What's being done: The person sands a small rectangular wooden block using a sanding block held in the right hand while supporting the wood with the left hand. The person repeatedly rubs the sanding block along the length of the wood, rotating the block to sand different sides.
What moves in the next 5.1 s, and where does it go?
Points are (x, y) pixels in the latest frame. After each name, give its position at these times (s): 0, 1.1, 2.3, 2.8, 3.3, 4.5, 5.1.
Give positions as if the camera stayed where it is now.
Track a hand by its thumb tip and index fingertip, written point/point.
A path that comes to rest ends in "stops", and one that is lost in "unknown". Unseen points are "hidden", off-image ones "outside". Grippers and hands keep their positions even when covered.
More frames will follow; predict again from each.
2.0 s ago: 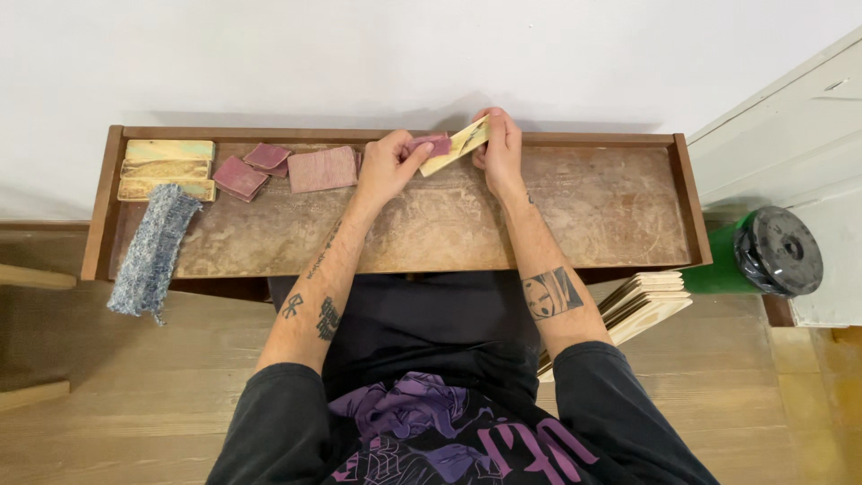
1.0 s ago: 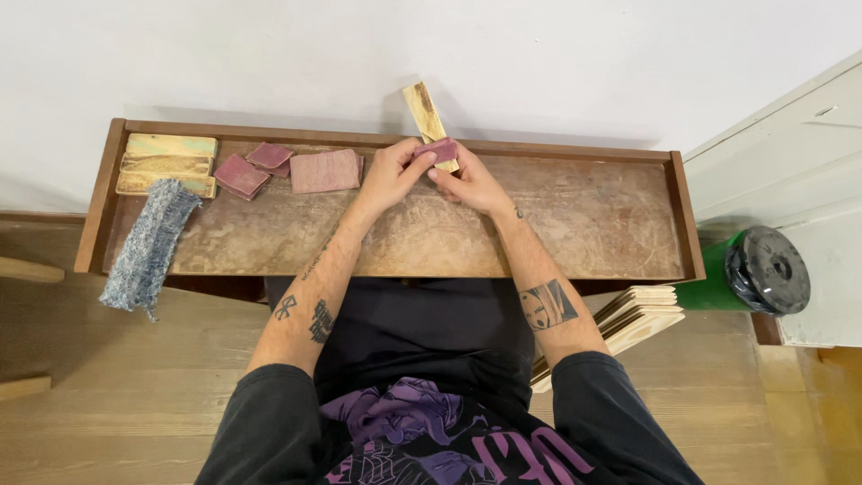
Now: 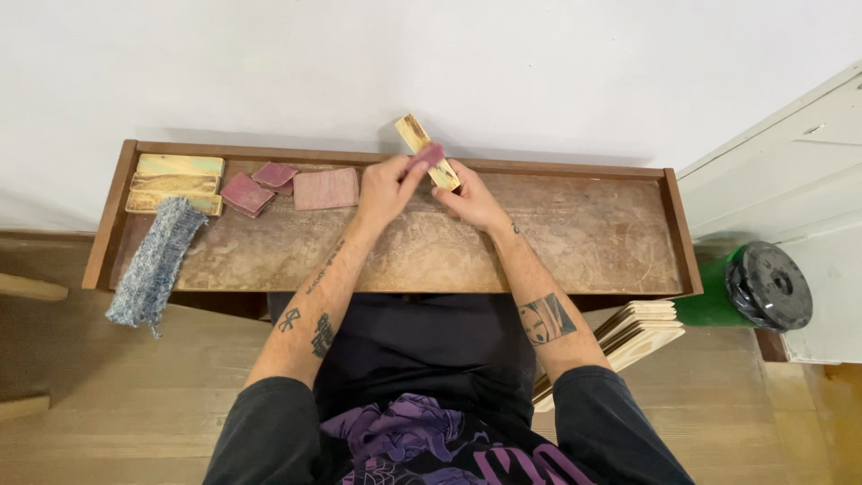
folded maroon sandpaper piece: (427, 158) (438, 165) (407, 139) (442, 171) (411, 144) (430, 155) (433, 163)
left hand: (424, 162)/(407, 179) (432, 170)/(414, 181) (408, 151)/(397, 171) (435, 171)/(418, 185) (412, 153)/(404, 172) (425, 160)/(409, 178) (424, 163)/(408, 177)

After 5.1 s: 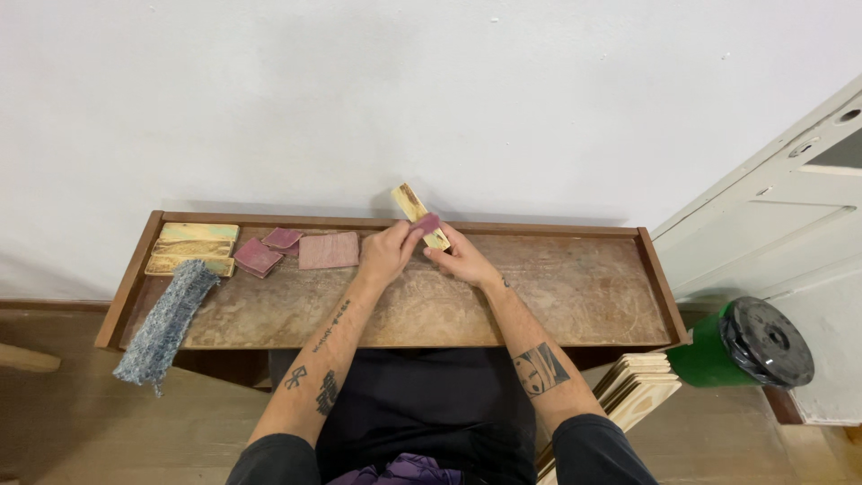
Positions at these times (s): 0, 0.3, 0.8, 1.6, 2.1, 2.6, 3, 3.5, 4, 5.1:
folded maroon sandpaper piece: (426, 225) (412, 210) (426, 221) (404, 206) (432, 229) (402, 206) (405, 207) (433, 228) (411, 210) (408, 209)

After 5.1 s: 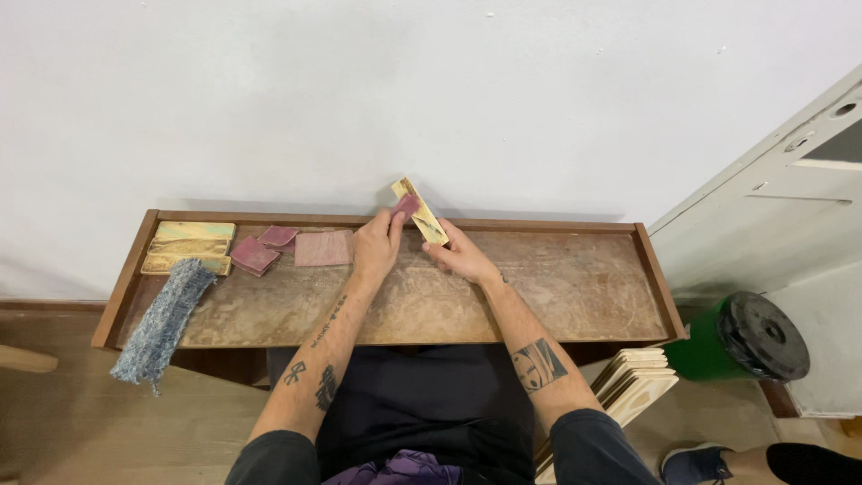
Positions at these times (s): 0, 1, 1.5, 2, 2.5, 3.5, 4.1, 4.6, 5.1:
folded maroon sandpaper piece: (405, 207) (417, 216) (404, 207) (427, 227) (401, 204) (402, 204) (429, 225) (401, 206) (424, 222)
left hand: (406, 217)/(395, 232) (413, 223)/(399, 237) (405, 213)/(394, 229) (420, 226)/(403, 238) (400, 211)/(389, 227) (403, 213)/(391, 228) (422, 229)/(407, 238) (402, 215)/(393, 232) (414, 223)/(402, 236)

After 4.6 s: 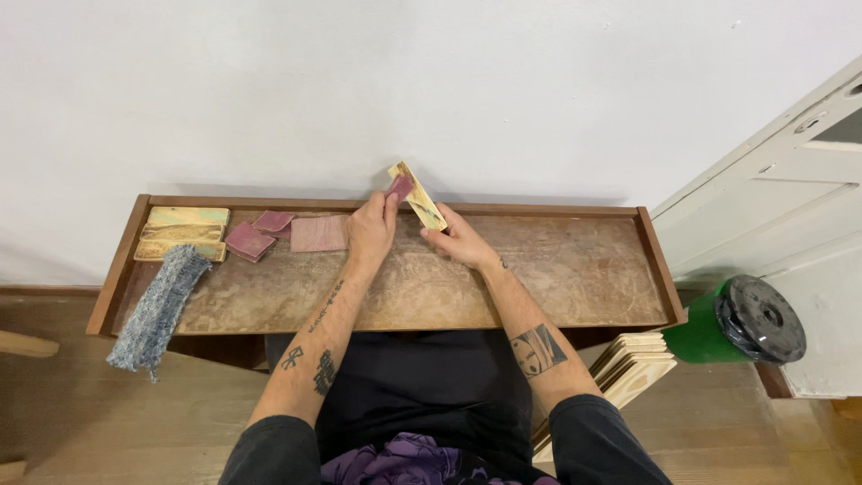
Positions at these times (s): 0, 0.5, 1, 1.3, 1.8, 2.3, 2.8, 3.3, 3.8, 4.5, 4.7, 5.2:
folded maroon sandpaper piece: (399, 189) (423, 205) (400, 190) (401, 190) (421, 203) (411, 196) (418, 203) (413, 195) stops

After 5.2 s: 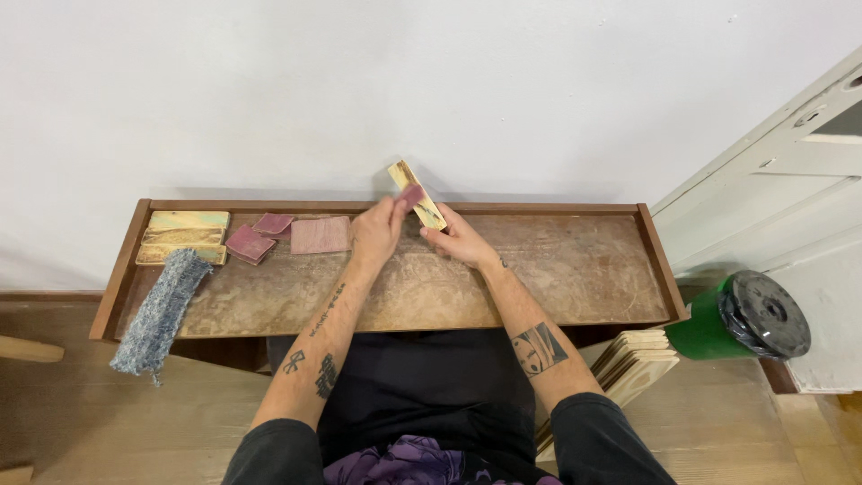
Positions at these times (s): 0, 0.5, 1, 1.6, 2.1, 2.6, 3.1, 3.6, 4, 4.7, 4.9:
small rectangular wooden block: (418, 195) (418, 195) (417, 194) (416, 198) (415, 198) (417, 200) (418, 238) (417, 218) stops
folded maroon sandpaper piece: (409, 197) (418, 199) (411, 195) (402, 194) (426, 212) (399, 192) (434, 221) (470, 179) (429, 196) (419, 211) (425, 205)
left hand: (405, 204)/(394, 220) (414, 207)/(402, 219) (407, 204)/(397, 218) (403, 201)/(393, 216) (413, 211)/(401, 222) (399, 201)/(390, 215) (421, 222)/(406, 226) (417, 214)/(422, 213) (435, 232)/(433, 215) (385, 198)/(426, 209) (384, 199)/(428, 213)
right hand: (418, 230)/(421, 218) (419, 229)/(420, 217) (420, 231)/(418, 213) (418, 230)/(418, 217) (419, 231)/(420, 217) (418, 231)/(418, 216) (432, 246)/(426, 239) (475, 185)/(472, 185) (432, 197)/(435, 209) (425, 209)/(432, 229) (424, 208)/(430, 230)

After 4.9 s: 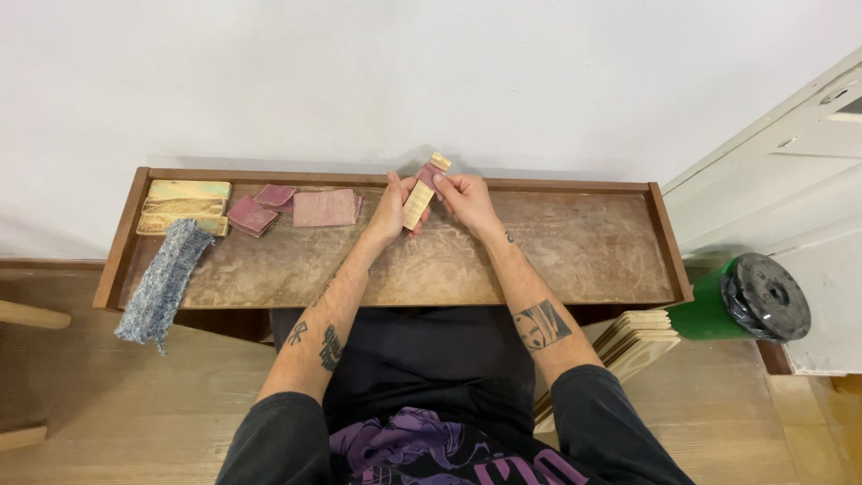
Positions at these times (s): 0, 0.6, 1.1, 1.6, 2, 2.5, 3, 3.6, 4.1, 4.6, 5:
folded maroon sandpaper piece: (431, 176) (420, 196) (429, 185) (434, 175) (419, 198) (421, 193) (433, 178) (426, 185) (432, 178) (433, 176) (421, 198)

